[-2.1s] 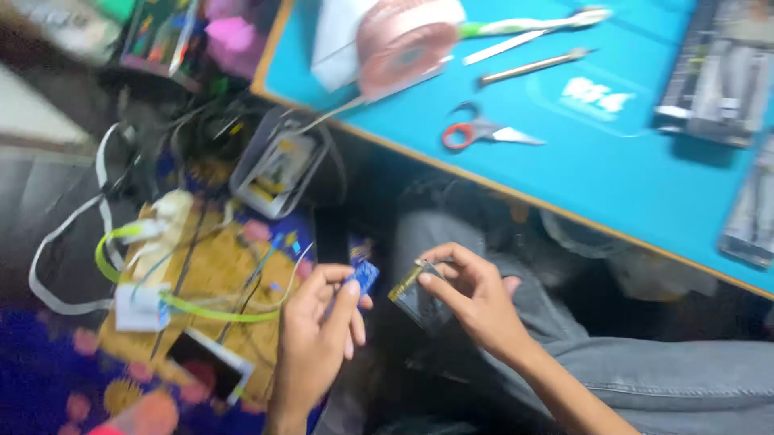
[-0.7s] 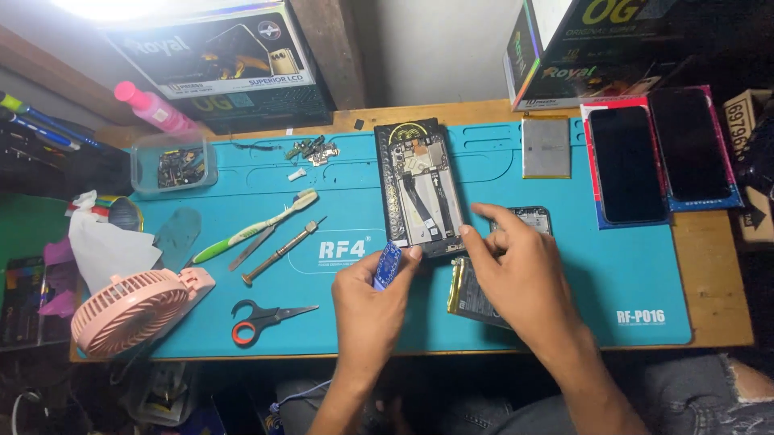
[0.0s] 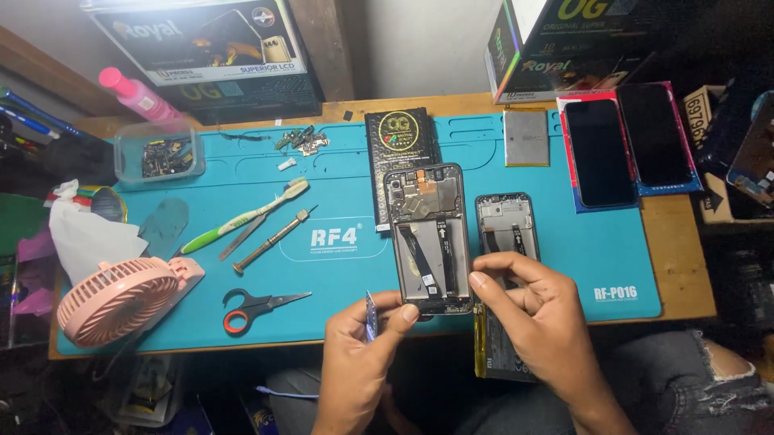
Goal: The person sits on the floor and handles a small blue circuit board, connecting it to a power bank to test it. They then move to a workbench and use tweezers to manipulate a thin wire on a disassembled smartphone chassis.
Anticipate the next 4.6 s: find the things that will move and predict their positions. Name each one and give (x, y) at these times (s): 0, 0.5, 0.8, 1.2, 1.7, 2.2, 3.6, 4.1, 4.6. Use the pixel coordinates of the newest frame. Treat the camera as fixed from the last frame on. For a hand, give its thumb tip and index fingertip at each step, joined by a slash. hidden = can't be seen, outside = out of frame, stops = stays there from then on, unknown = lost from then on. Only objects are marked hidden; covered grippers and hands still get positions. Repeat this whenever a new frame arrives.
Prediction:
small blue circuit board: (371, 315) (371, 323) (373, 323) (372, 323) (361, 251) (356, 300) (377, 405) (378, 394) (385, 424)
black phone battery with yellow edge: (499, 346) (494, 352) (487, 347) (479, 340) (482, 331) (474, 388) outside outside outside
open phone chassis with mainboard: (431, 239) (430, 246) (430, 245) (429, 245) (406, 185) stops
pink portable fan: (123, 298) (123, 298) (123, 298) (123, 298) (123, 298) (123, 298) (115, 301) (106, 299) (148, 426)
light blue USB cable: (288, 394) (284, 397) (286, 397) (288, 394) (284, 378) (271, 408) outside outside outside
left hand: (414, 307)/(415, 299) (414, 316)/(414, 304) (416, 315)/(416, 304) (415, 315)/(414, 306) (399, 244)/(400, 244) (374, 304)/(370, 305) (168, 297)/(39, 315) (145, 317)/(49, 299) outside/(129, 431)
right hand: (475, 278)/(468, 273) (472, 287)/(467, 280) (475, 286)/(471, 274) (475, 283)/(470, 272) (481, 276)/(470, 268) (468, 316)/(440, 320) outside/(357, 433) (366, 426)/(358, 421) outside

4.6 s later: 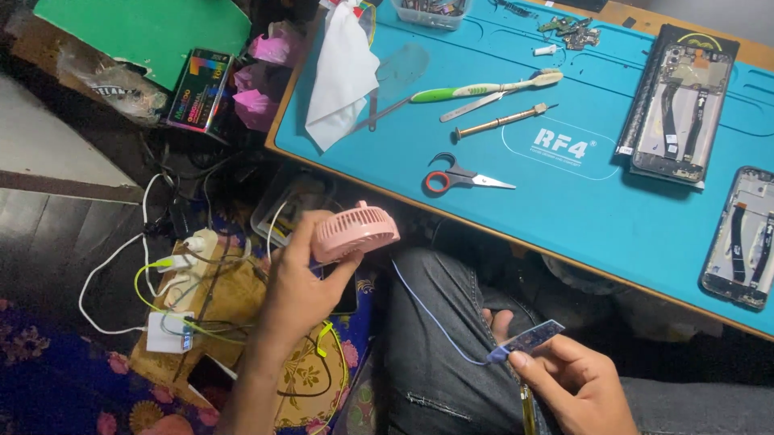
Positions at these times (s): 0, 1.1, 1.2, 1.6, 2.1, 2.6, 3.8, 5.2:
small blue circuit board: (533, 337) (510, 365) (507, 367) (505, 370) (505, 370) (544, 332) (575, 325) (563, 348)
black phone battery with yellow edge: (535, 411) outside outside outside outside (551, 429) (603, 383) (609, 395)
pink portable fan: (356, 232) (396, 204) (396, 199) (400, 195) hidden hidden hidden hidden
light blue USB cable: (435, 321) (421, 338) (418, 339) (415, 348) (416, 347) (411, 326) (459, 328) hidden
left hand: (363, 258)/(343, 229) (382, 218)/(385, 181) (386, 214)/(392, 179) (410, 193)/(406, 195) (400, 204)/(393, 193) (512, 343)/(522, 326) (566, 332)/(562, 332) (551, 338)/(554, 334)
right hand: (513, 359)/(498, 340) (491, 385)/(478, 368) (489, 388)/(478, 372) (485, 388)/(474, 375) (485, 388)/(474, 375) (522, 360)/(511, 351) (603, 347)/(590, 329) (589, 356)/(570, 352)

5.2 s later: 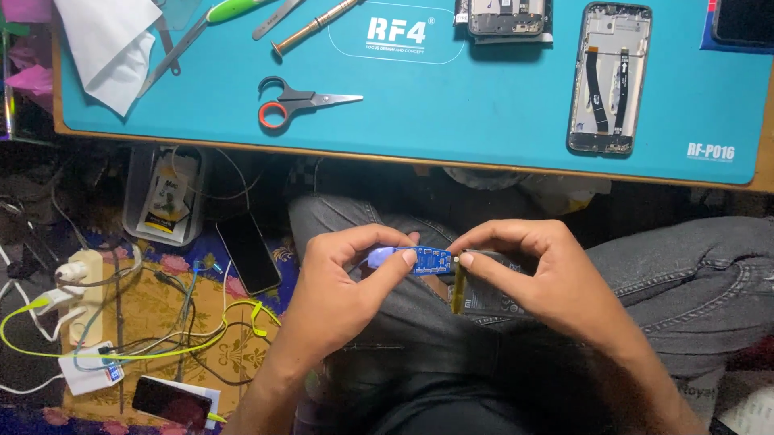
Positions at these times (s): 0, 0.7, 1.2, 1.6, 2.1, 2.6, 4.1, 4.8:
small blue circuit board: (429, 260) (426, 263) (426, 272) (415, 242) (353, 241) (344, 245) (346, 247) (352, 244)
black phone battery with yellow edge: (485, 290) (479, 295) (480, 299) (471, 284) (400, 291) (390, 289) (381, 284) (393, 288)
light blue USB cable: hidden hidden hidden (348, 219) (305, 189) (300, 188) (302, 180) (326, 177)
left hand: (413, 254)/(421, 248) (411, 256)/(419, 252) (412, 261)/(422, 261) (356, 212)/(335, 184) (359, 248)/(364, 233) (347, 252)/(353, 225) (357, 265)/(360, 238) (340, 250)/(361, 231)
right hand: (460, 258)/(446, 260) (452, 263)/(440, 265) (448, 269)/(436, 273) (435, 245)/(431, 252) (379, 260)/(368, 256) (361, 259)/(353, 257) (366, 264)/(355, 257) (368, 259)/(361, 257)

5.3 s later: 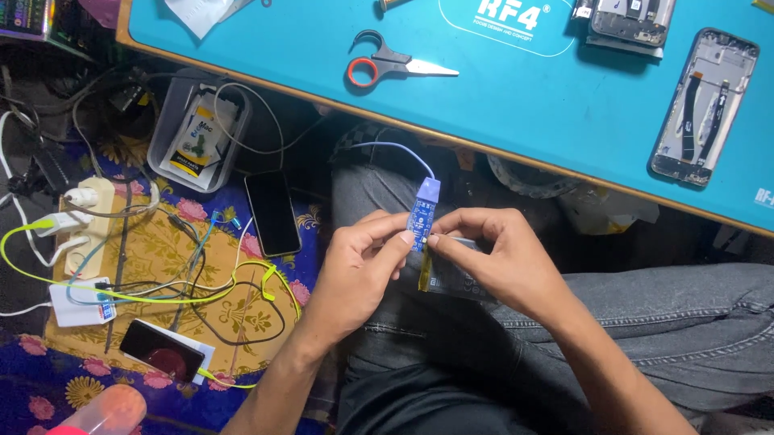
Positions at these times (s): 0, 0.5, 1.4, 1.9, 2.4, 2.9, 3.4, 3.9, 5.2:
small blue circuit board: (421, 222) (422, 223) (423, 221) (424, 222) (419, 221) (403, 281) (391, 305) (199, 242) (197, 244)
black phone battery with yellow edge: (451, 273) (453, 273) (458, 272) (460, 271) (457, 269) (438, 312) (440, 331) hidden (236, 253)
light blue USB cable: (395, 145) (396, 147) (396, 147) (396, 147) (392, 147) (370, 197) (237, 265) (90, 264) (106, 244)
left hand: (414, 234)/(430, 215) (416, 235)/(432, 213) (418, 233)/(434, 213) (420, 235)/(437, 216) (418, 235)/(435, 213) (351, 191)/(292, 147) (5, 256)/(91, 252) (96, 366)/(126, 347) (90, 321)/(29, 321)
right hand: (430, 238)/(423, 239) (428, 239)/(421, 240) (430, 239)/(421, 234) (433, 239)/(423, 235) (426, 237)/(418, 238) (402, 294)/(417, 310) (398, 322)/(428, 325) (208, 255)/(217, 250) (142, 305)/(121, 297)

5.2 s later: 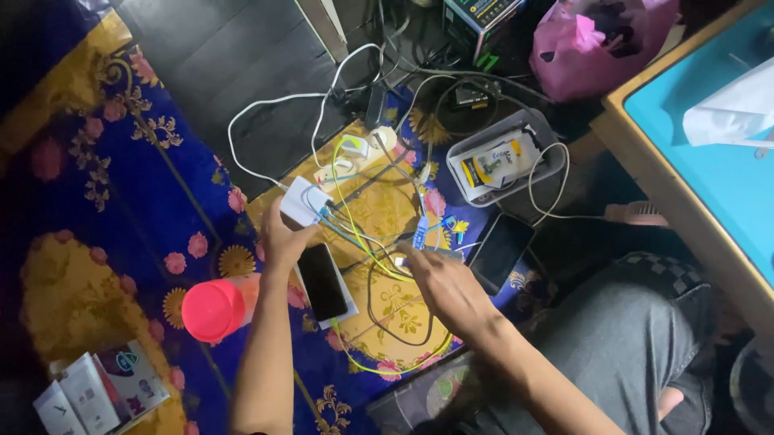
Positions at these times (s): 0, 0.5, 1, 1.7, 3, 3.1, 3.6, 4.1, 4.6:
light blue USB cable: (405, 199) (404, 186) (362, 212) (350, 209) (383, 213) stops
left hand: (317, 230)/(279, 197) (317, 217)/(282, 192) (309, 216)/(279, 192) (312, 220)/(276, 191) (320, 222)/(282, 192) (319, 224)/(283, 195) (320, 227)/(277, 195) (415, 282)/(417, 279) (425, 260)/(407, 254)
right hand: (413, 269)/(396, 249) (382, 234)/(383, 228) (347, 213)/(349, 208) (334, 210)/(334, 206) (377, 197)/(362, 187) (418, 210)/(406, 198) (558, 302)/(550, 293) (555, 310)/(547, 297) (562, 322)/(559, 312)

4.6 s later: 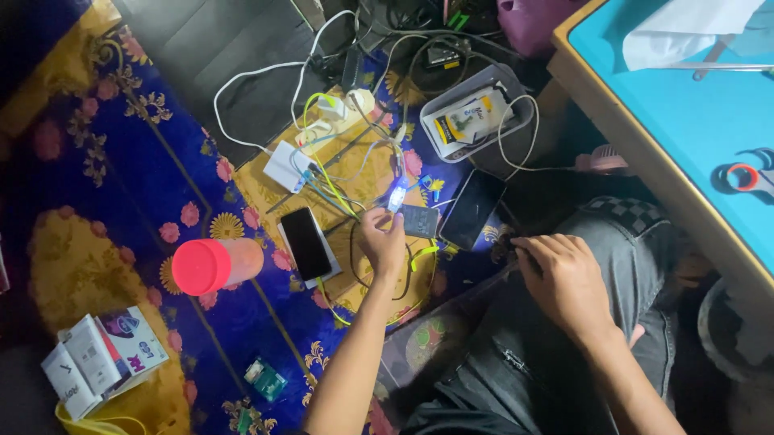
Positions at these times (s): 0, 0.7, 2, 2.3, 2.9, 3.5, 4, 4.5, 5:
small blue circuit board: (397, 197) (403, 204) (419, 222) (420, 220) (421, 223) (420, 224) (417, 219) (443, 207) (446, 212)
black phone battery with yellow edge: (418, 221) (429, 229) (444, 248) (445, 247) (448, 250) (450, 241) (457, 233) stops
light blue USB cable: (365, 163) (365, 163) (382, 208) (385, 203) (386, 205) (385, 202) (367, 178) (388, 201) (392, 203)
left hand: (400, 215)/(385, 211) (417, 223)/(409, 222) (418, 234)/(418, 234) (415, 235)/(414, 232) (428, 240)/(422, 238) (408, 231)/(410, 221) (417, 226)/(422, 226) (441, 211)/(452, 199) (445, 212)/(459, 203)
right hand: (519, 255)/(517, 246) (444, 238)/(461, 210) (449, 250)/(449, 233) (450, 251)/(449, 235) (445, 253)/(445, 236) (449, 255)/(455, 232) (464, 236)/(465, 217) stops

